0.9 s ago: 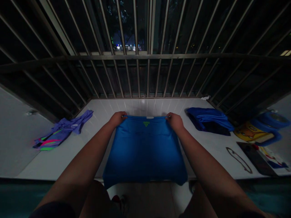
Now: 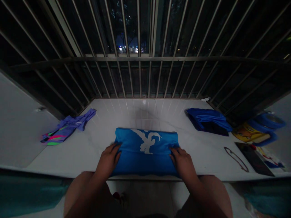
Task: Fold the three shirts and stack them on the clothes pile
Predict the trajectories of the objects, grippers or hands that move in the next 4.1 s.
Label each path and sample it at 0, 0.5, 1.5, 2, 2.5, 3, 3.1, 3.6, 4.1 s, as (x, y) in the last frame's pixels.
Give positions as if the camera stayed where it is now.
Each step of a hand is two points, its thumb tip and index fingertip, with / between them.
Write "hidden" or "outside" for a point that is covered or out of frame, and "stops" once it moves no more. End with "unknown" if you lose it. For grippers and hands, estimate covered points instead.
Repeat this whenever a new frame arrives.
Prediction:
bright blue T-shirt with white print: (145, 152) (146, 153) (149, 149) (149, 151) (147, 151) (148, 152) (149, 152) (150, 153) (149, 139)
left hand: (120, 152)/(122, 146) (121, 149)/(123, 145) (114, 173)/(122, 162) (120, 170)/(123, 160) (120, 131)/(122, 131) (122, 142)/(123, 138) (123, 160)/(125, 151) (112, 165)/(115, 161) (125, 127)/(123, 122)
right hand: (171, 155)/(169, 149) (174, 147)/(173, 143) (182, 175)/(175, 159) (182, 179)/(177, 163) (170, 153)/(169, 146) (175, 168)/(173, 155) (181, 175)/(176, 160) (192, 165)/(187, 164) (182, 132)/(181, 133)

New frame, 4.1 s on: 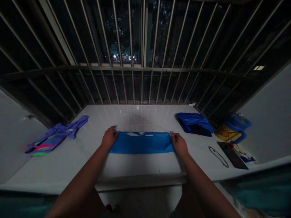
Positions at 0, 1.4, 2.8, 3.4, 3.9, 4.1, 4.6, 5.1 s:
bright blue T-shirt with white print: (142, 143) (149, 143) (139, 143) (134, 149) (140, 145) (162, 123) (191, 113) (193, 117)
left hand: (119, 132)/(117, 128) (113, 139)/(114, 137) (113, 140)/(114, 140) stops
right hand: (172, 135)/(172, 136) (167, 130)/(170, 130) (142, 153)/(135, 149) (120, 178)/(123, 155) (146, 137)/(145, 138) (168, 109)/(168, 111) (202, 102)/(204, 106) (183, 120)/(184, 117)

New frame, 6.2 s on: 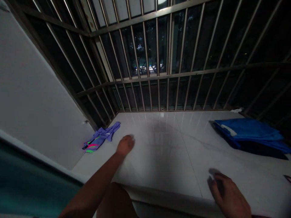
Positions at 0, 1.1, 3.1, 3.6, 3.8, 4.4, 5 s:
purple T-shirt with colorful print: (100, 137) (153, 169) (171, 203) (172, 166) (173, 167) stops
left hand: (131, 141)/(131, 140) (158, 162)/(159, 148) (123, 141)/(120, 140) (159, 150)/(160, 143) (153, 150)/(153, 144) (154, 148)/(155, 144) (145, 155)/(146, 149)
right hand: (211, 181)/(214, 176) (176, 177)/(179, 167) (233, 169)/(229, 147) (183, 157)/(182, 147) (190, 158)/(190, 149) (192, 155)/(193, 147) (184, 157)/(182, 150)

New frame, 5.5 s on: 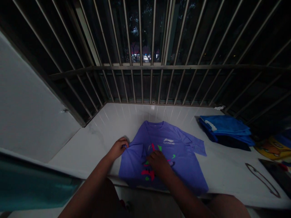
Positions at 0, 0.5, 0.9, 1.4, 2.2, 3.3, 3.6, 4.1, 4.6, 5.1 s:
purple T-shirt with colorful print: (159, 157) (157, 158) (158, 159) (158, 158) (158, 157) (151, 156) (150, 155) stops
left hand: (124, 148)/(128, 148) (122, 145)/(123, 149) (121, 145)/(123, 148) (121, 146)/(122, 149) (128, 149)/(132, 144) (148, 129)/(148, 126) unknown
right hand: (149, 160)/(147, 158) (150, 155)/(149, 154) (139, 154)/(137, 153) (136, 153)/(138, 146) (148, 152)/(148, 148) (196, 137)/(195, 141) (190, 137)/(193, 140) (170, 167)/(165, 163) (183, 153)/(181, 151) (188, 149)/(186, 150)

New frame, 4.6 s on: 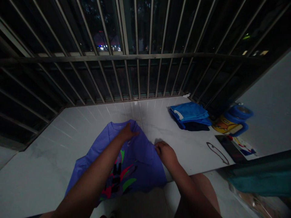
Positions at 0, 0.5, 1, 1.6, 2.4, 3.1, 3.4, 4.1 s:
left hand: (139, 132)/(133, 124) (149, 164)/(151, 162) (140, 126)/(136, 127) (137, 126)/(136, 122) (133, 122)/(133, 120) (132, 121)/(131, 120) (133, 122)/(132, 121) (130, 120)/(132, 117)
right hand: (157, 148)/(155, 147) (161, 143)/(160, 144) (153, 147)/(154, 145) (134, 161)/(137, 154) (137, 167)/(137, 164) (159, 147)/(156, 143) (159, 147)/(156, 148) (160, 146)/(159, 148)

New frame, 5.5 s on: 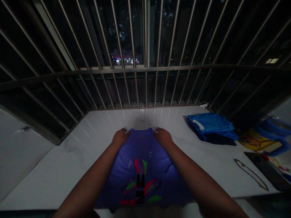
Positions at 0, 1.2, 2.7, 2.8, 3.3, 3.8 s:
purple T-shirt with colorful print: (142, 170) (142, 182) (154, 168) (154, 173) (153, 173) (151, 156)
left hand: (131, 132)/(129, 133) (130, 171)/(131, 161) (129, 141)/(130, 140) (124, 159)/(130, 157) (133, 160)/(134, 150) (134, 140)/(134, 133)
right hand: (154, 132)/(156, 132) (158, 173)/(155, 162) (173, 136)/(170, 135) (178, 154)/(172, 153) (174, 166)/(171, 154) (166, 142)/(165, 135)

